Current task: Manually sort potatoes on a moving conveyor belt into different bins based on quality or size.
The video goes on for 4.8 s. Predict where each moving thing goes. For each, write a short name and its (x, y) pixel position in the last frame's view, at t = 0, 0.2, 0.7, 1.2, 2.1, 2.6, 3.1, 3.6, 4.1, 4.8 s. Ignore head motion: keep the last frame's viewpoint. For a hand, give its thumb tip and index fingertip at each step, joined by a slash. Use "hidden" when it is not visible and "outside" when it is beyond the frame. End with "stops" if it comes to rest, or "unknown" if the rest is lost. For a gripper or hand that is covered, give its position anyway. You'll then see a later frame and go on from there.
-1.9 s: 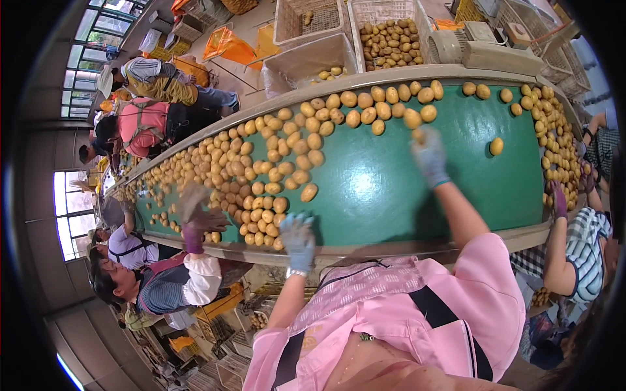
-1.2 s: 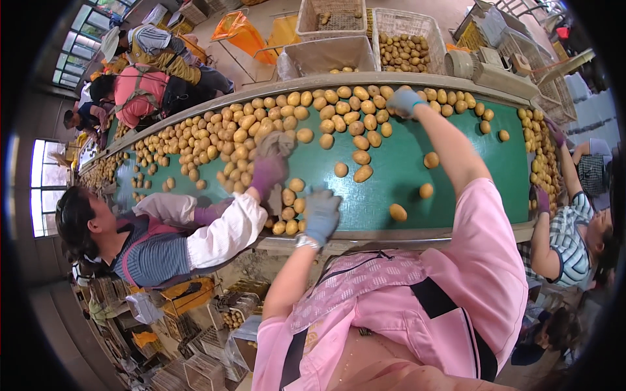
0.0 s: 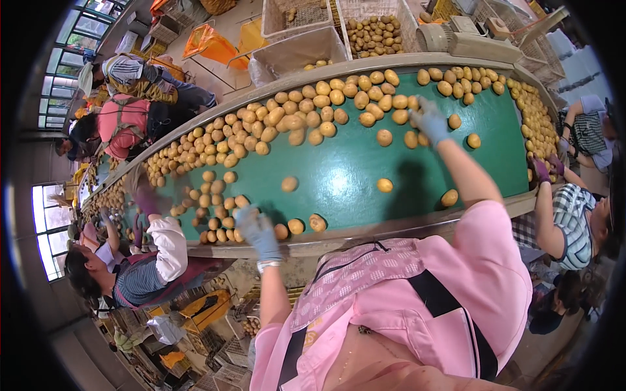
yellow potato: hidden hidden hidden hidden (223, 207) (141, 119) hidden hidden hidden hidden
left hand: (266, 214)/(261, 206) (360, 225)/(363, 221) (239, 238)/(233, 231) (240, 227)/(236, 218) (205, 224)/(204, 217) (194, 239)/(190, 233) (183, 239)/(180, 232) (186, 244)/(184, 236) (176, 241)/(172, 233) (151, 244)/(147, 239)
right hand: (410, 109)/(417, 97) (357, 172)/(359, 152) (283, 48)/(273, 58) (317, 180)/(306, 168) (222, 205)/(221, 199) (150, 127)/(152, 131) (278, 183)/(277, 177) (208, 184)/(209, 170) (236, 142)/(241, 134) (312, 113)/(324, 99)

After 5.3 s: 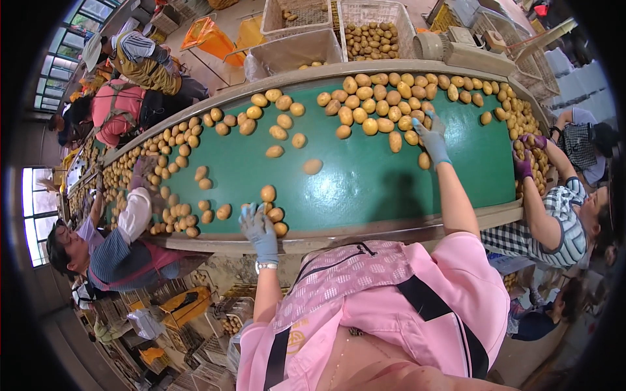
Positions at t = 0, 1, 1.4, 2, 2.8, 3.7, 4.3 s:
yellow potato: hidden hidden hidden hidden hidden (198, 161) (188, 210)
left hand: (266, 218)/(263, 208) (253, 225)/(250, 215) (213, 232)/(208, 220) (211, 219)/(211, 208) (183, 232)/(178, 222) (166, 231)/(170, 227) (175, 173)/(182, 160)
right hand: (416, 121)/(429, 113) (256, 102)/(252, 108) (312, 63)/(322, 59) (315, 65)/(327, 57) (220, 87)/(222, 83) (186, 156)/(189, 147) (183, 215)/(191, 195)

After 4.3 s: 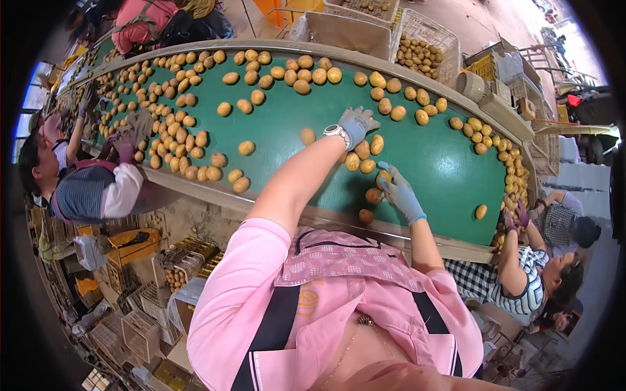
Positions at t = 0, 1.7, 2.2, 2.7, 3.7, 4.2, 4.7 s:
left hand: (361, 131)/(374, 123) (191, 166)/(183, 149) (169, 165)/(156, 151) (151, 157)/(144, 149) (160, 157)/(160, 139) (164, 189)/(167, 168) (152, 178)/(153, 165)
right hand: (381, 182)/(387, 165) (297, 105)/(306, 85) (246, 66)/(251, 61) (257, 141)/(249, 127) (186, 159)/(185, 154) (207, 75)/(204, 77) (233, 113)/(237, 92)

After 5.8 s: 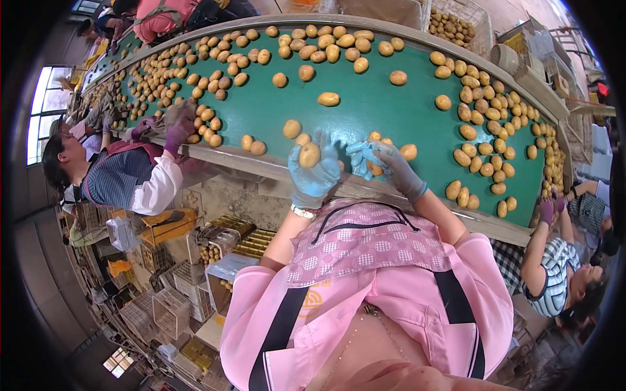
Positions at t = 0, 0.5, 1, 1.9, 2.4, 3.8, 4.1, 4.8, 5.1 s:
oval yellow potato: (309, 155) (288, 163) (273, 169) hidden hidden hidden hidden hidden hidden
yellow potato: (376, 167) (398, 64) hidden hidden hidden hidden hidden hidden hidden
left hand: (296, 148)/(319, 132) (329, 166)/(337, 155) (276, 173)/(279, 160) (189, 181)/(191, 176) (269, 162)/(274, 155) (188, 135)/(186, 128) (180, 135)/(178, 128) (187, 139)/(189, 129) (158, 129)/(156, 120)
right hand: (372, 152)/(355, 150) (412, 62)/(395, 61) (331, 145)/(338, 116) (454, 112)/(460, 113) (235, 137)/(240, 128) (211, 115)/(214, 110) (224, 7)/(224, 8) (213, 124)/(213, 111) (210, 117)/(216, 110)

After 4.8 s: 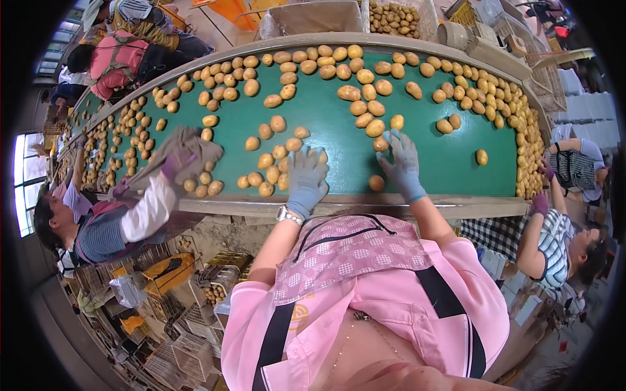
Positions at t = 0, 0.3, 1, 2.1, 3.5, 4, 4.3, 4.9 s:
left hand: (325, 183)/(325, 167) (232, 174)/(225, 160) (206, 166)/(198, 155) (188, 185)/(186, 175) (174, 190)/(175, 182) (135, 192)/(145, 183) (146, 193)/(150, 186) (146, 206)/(153, 200)
right hand: (382, 157)/(388, 141) (375, 148)/(381, 138) (311, 167)/(306, 155) (356, 57)/(372, 48) (213, 119)/(213, 114) (201, 134)/(206, 128) (159, 174)/(154, 156) (172, 94)/(179, 78)

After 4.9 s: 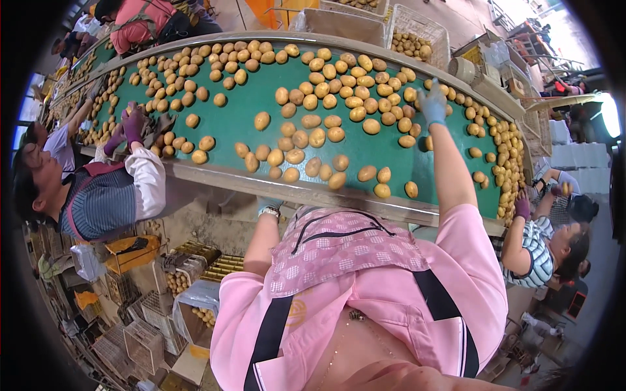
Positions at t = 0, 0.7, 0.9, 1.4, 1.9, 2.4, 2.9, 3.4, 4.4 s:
left hand: (258, 186)/(266, 178) (370, 202)/(384, 197) (367, 201)/(380, 194) (176, 143)/(177, 130) (200, 155)/(204, 143) (192, 163)/(198, 144) (228, 183)/(238, 169) (233, 187)/(248, 174) (107, 169)/(107, 156)
right hand: (413, 93)/(423, 85) (432, 138)/(439, 132) (362, 108)/(373, 90) (337, 60)/(336, 42) (368, 82)/(369, 63) (351, 5)/(343, 7) (270, 138)/(260, 108) (274, 83)/(281, 72) (291, 8)/(306, 4)

